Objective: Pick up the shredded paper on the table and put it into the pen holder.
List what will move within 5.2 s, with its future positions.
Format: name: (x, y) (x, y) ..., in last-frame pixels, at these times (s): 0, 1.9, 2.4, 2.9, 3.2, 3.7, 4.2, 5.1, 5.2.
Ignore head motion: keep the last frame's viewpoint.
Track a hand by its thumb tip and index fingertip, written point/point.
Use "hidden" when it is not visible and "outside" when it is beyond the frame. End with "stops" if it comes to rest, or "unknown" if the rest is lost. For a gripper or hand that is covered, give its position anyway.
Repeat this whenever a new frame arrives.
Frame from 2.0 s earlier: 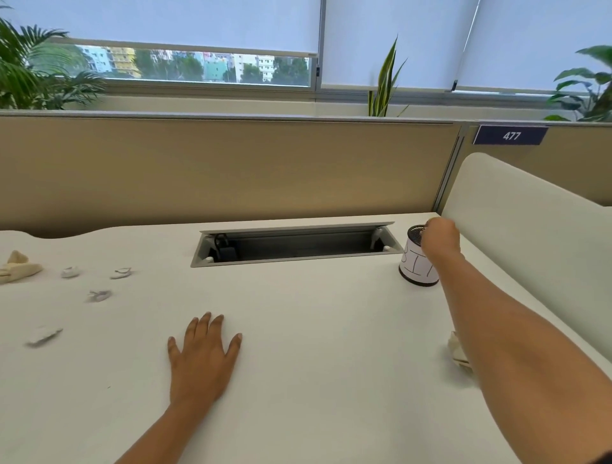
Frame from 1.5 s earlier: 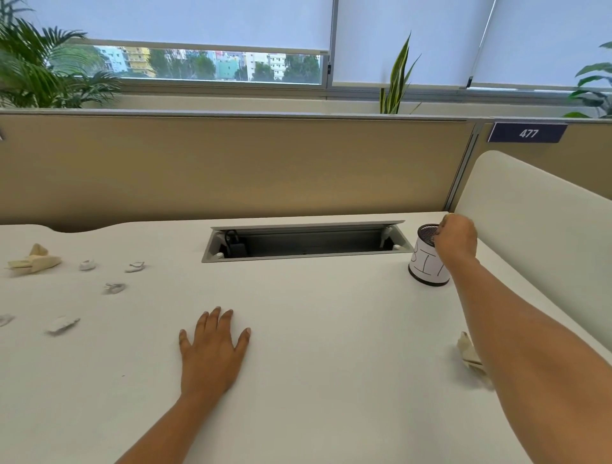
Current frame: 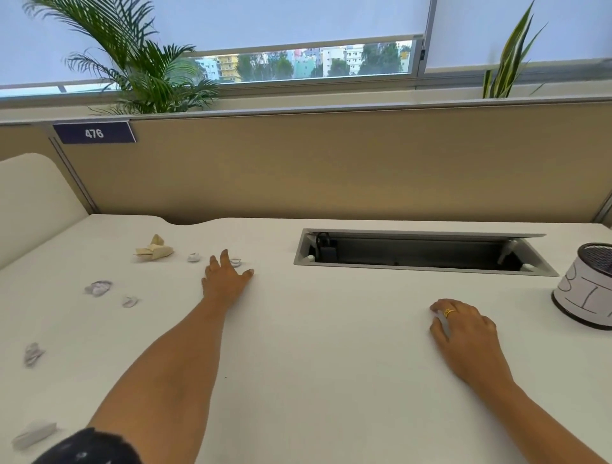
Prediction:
curled white paper scrap: (235, 262) outside hidden hidden hidden hidden hidden hidden hidden
left hand: (251, 269)/(224, 251) outside outside (494, 259)/(495, 257) (377, 309)/(376, 305) (154, 410)/(157, 391) (73, 441)/(56, 389) (33, 360)/(47, 332) (30, 361)/(50, 336)

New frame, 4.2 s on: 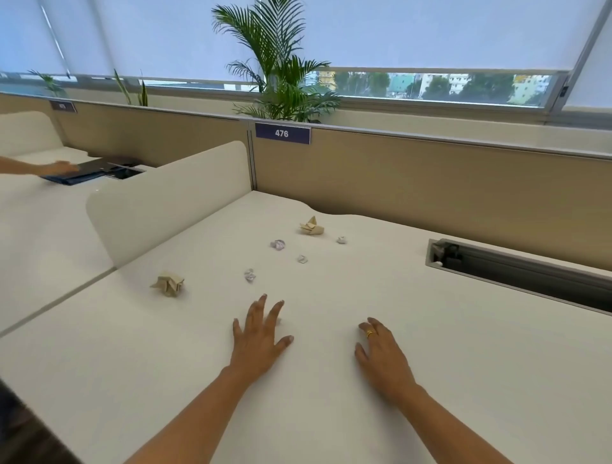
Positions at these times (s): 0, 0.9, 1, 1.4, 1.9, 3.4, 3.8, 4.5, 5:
twisted white paper scrap: (250, 276) hidden hidden hidden hidden outside hidden hidden hidden
small white paper scrap: (302, 259) hidden hidden hidden hidden outside hidden hidden hidden
left hand: (290, 333)/(279, 299) (252, 279)/(256, 265) (250, 279)/(257, 268) (248, 282)/(252, 279) (267, 302)/(270, 299) outside outside (549, 306)/(550, 306) (358, 298)/(363, 296)
right hand: (358, 338)/(361, 317) (297, 272)/(294, 251) (301, 270)/(293, 250) (307, 281)/(298, 283) (342, 308)/(330, 301) outside outside outside (472, 338)/(460, 334)

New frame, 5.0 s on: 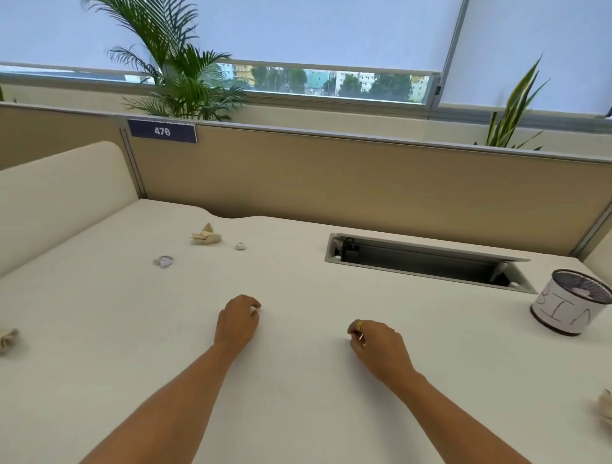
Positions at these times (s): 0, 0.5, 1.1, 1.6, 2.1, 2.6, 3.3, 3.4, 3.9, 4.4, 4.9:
purplish white paper scrap: (164, 261) (164, 261) (164, 261) (174, 278) (186, 298) (201, 323) (394, 332) (425, 330) (514, 283) (543, 274) hidden
tiny white paper wad: (240, 246) (240, 246) hidden hidden hidden hidden hidden hidden (584, 294) hidden hidden
left hand: (249, 310)/(256, 306) (161, 293)/(161, 277) (169, 262)/(157, 244) (161, 267)/(168, 257) (169, 292)/(181, 283) (188, 328)/(201, 318) (399, 332)/(394, 333) (426, 329)/(427, 330) (502, 278)/(511, 279) (531, 268)/(539, 267) (556, 273)/(565, 254)
right hand: (357, 332)/(348, 329) (260, 302)/(258, 291) (236, 260)/(228, 234) (234, 256)/(233, 253) (245, 278)/(232, 277) (284, 306)/(275, 313) (465, 346)/(457, 343) (495, 345)/(486, 342) (600, 295)/(591, 292) outside/(595, 272) outside

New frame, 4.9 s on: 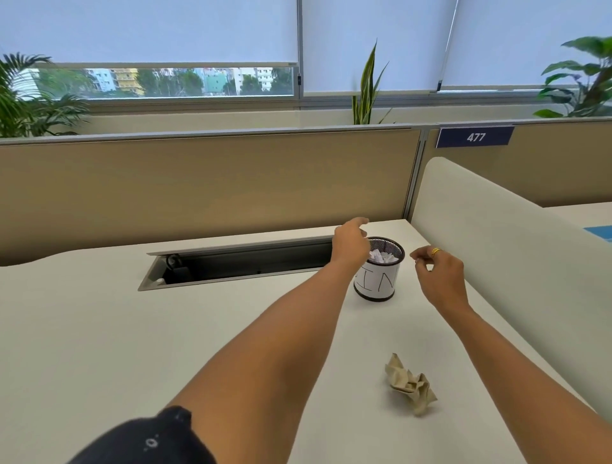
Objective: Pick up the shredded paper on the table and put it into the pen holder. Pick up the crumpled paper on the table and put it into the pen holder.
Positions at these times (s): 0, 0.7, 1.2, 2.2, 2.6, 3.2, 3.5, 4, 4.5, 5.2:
crumpled brown paper: (410, 385) (399, 373) (379, 370) (354, 354) (365, 302) (376, 247) (369, 248) hidden hidden (372, 256)
left hand: (355, 244)/(364, 223) (307, 340)/(308, 327) (296, 367)/(289, 345) (297, 368)/(290, 345) (294, 346)/(286, 327) (292, 341)/(284, 323) (292, 341)/(285, 326) (292, 341)/(285, 326) (292, 341)/(284, 324) (285, 367)/(277, 338)
right hand: (425, 260)/(413, 256) (368, 373)/(375, 353) (379, 380)/(368, 359) (347, 308)/(347, 350) (366, 281)/(365, 309) (386, 237)/(378, 235) (378, 243)/(377, 246) (346, 254)/(375, 276) (350, 251)/(373, 273) (380, 333)/(375, 342)

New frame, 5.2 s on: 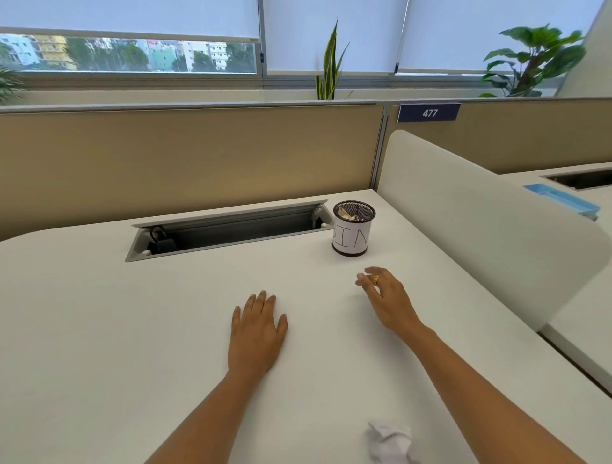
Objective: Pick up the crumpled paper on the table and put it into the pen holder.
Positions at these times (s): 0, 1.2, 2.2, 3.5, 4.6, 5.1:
crumpled white paper: (390, 444) (389, 412) (376, 250) hidden (352, 215) (352, 215)
left hand: (281, 311)/(271, 290) (274, 375)/(265, 342) (273, 315)/(260, 297) (271, 305)/(260, 288) (271, 305)/(260, 287) (247, 333)/(238, 310)
right hand: (360, 275)/(355, 285) (377, 443)/(371, 413) (373, 249)/(377, 235) (349, 212)/(351, 211) (313, 275)/(312, 272) (283, 310)/(291, 288)

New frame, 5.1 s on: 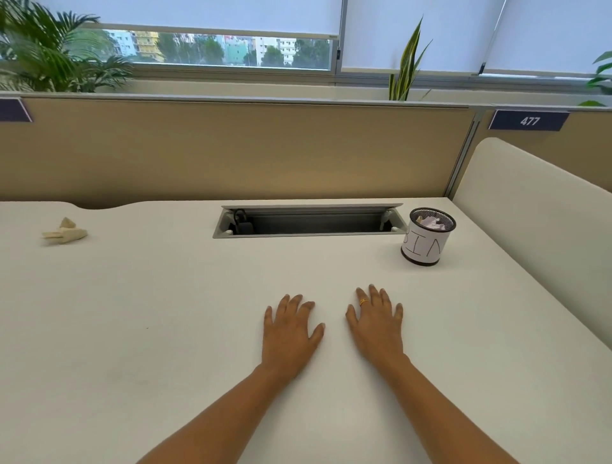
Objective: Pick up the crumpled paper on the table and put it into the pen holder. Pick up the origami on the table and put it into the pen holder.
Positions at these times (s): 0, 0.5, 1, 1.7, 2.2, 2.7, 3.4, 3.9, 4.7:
beige origami: (65, 232) (65, 232) (65, 232) (65, 232) (53, 252) (68, 265) (288, 260) (418, 210) (419, 225)
left hand: (319, 320)/(311, 297) (134, 317)/(126, 299) (17, 301)/(15, 284) (19, 282)/(13, 265) (19, 283)/(13, 267) (39, 303)/(38, 287) (231, 315)/(231, 316) (320, 295)/(305, 278) (321, 292)/(302, 276)
right hand: (352, 304)/(360, 285) (191, 315)/(206, 292) (64, 295)/(79, 266) (59, 245)/(53, 228) (58, 249)/(50, 244) (71, 264)/(66, 263) (295, 260)/(296, 265) (439, 220)/(425, 213) (432, 220)/(432, 219)

